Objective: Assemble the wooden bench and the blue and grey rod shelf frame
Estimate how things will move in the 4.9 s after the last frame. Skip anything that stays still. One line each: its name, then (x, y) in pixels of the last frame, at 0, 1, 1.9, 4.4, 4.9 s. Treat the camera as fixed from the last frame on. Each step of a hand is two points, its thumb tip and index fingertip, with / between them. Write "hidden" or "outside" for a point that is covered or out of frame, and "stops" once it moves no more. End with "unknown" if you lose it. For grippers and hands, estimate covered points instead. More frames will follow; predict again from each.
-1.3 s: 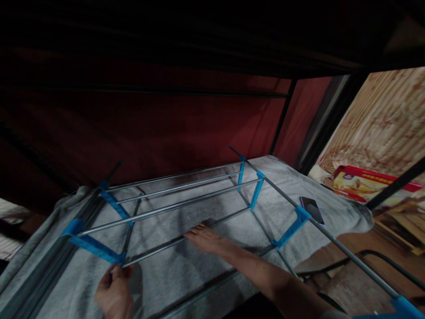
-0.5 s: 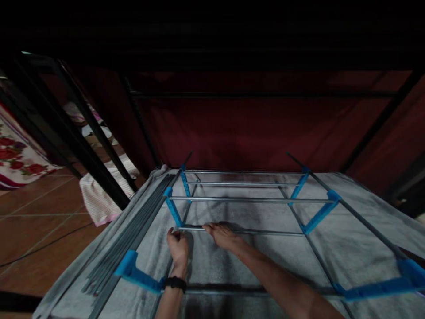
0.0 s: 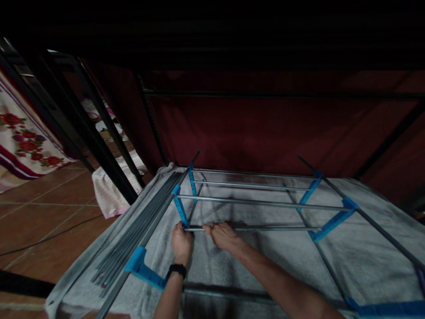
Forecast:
blue and grey rod shelf frame: (252, 219) (254, 223) (253, 223) (248, 205) (250, 206)
left hand: (185, 232)/(186, 226) (187, 229)/(188, 229) (187, 230)/(188, 229) (313, 240)/(308, 231) (312, 237)/(309, 230)

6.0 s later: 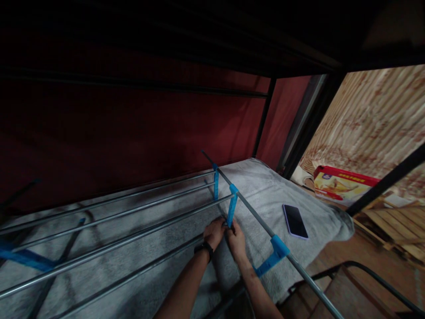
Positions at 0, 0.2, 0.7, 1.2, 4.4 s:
blue and grey rod shelf frame: (159, 235) (160, 237) (160, 237) (164, 238) (143, 246)
grey metal rod: (149, 265) (150, 267) (151, 266) (149, 266) (138, 279)
left hand: (226, 228)/(228, 224) (224, 230)/(227, 225) (226, 228)/(227, 225) (225, 229)/(228, 226) (84, 315)/(86, 290)
right hand: (229, 231)/(227, 218) (229, 231)/(228, 218) (230, 231)/(227, 219) (230, 232)/(228, 219) (221, 246)/(219, 231)

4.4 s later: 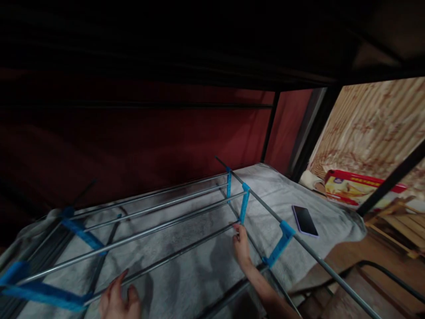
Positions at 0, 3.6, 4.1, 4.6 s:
blue and grey rod shelf frame: (173, 235) (179, 237) (189, 236) (193, 233)
left hand: (137, 279)/(136, 262) (193, 218)/(196, 215) (192, 219)/(196, 219) (191, 220)/(196, 214)
right hand: (236, 238)/(235, 226) (229, 211)/(229, 205) stops

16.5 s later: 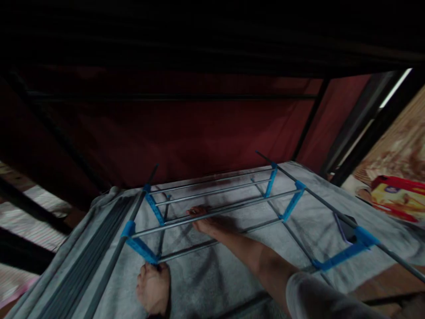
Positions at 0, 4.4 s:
blue and grey rod shelf frame: (222, 222) (214, 228)
left hand: (161, 262)/(155, 267) (251, 208)/(256, 203)

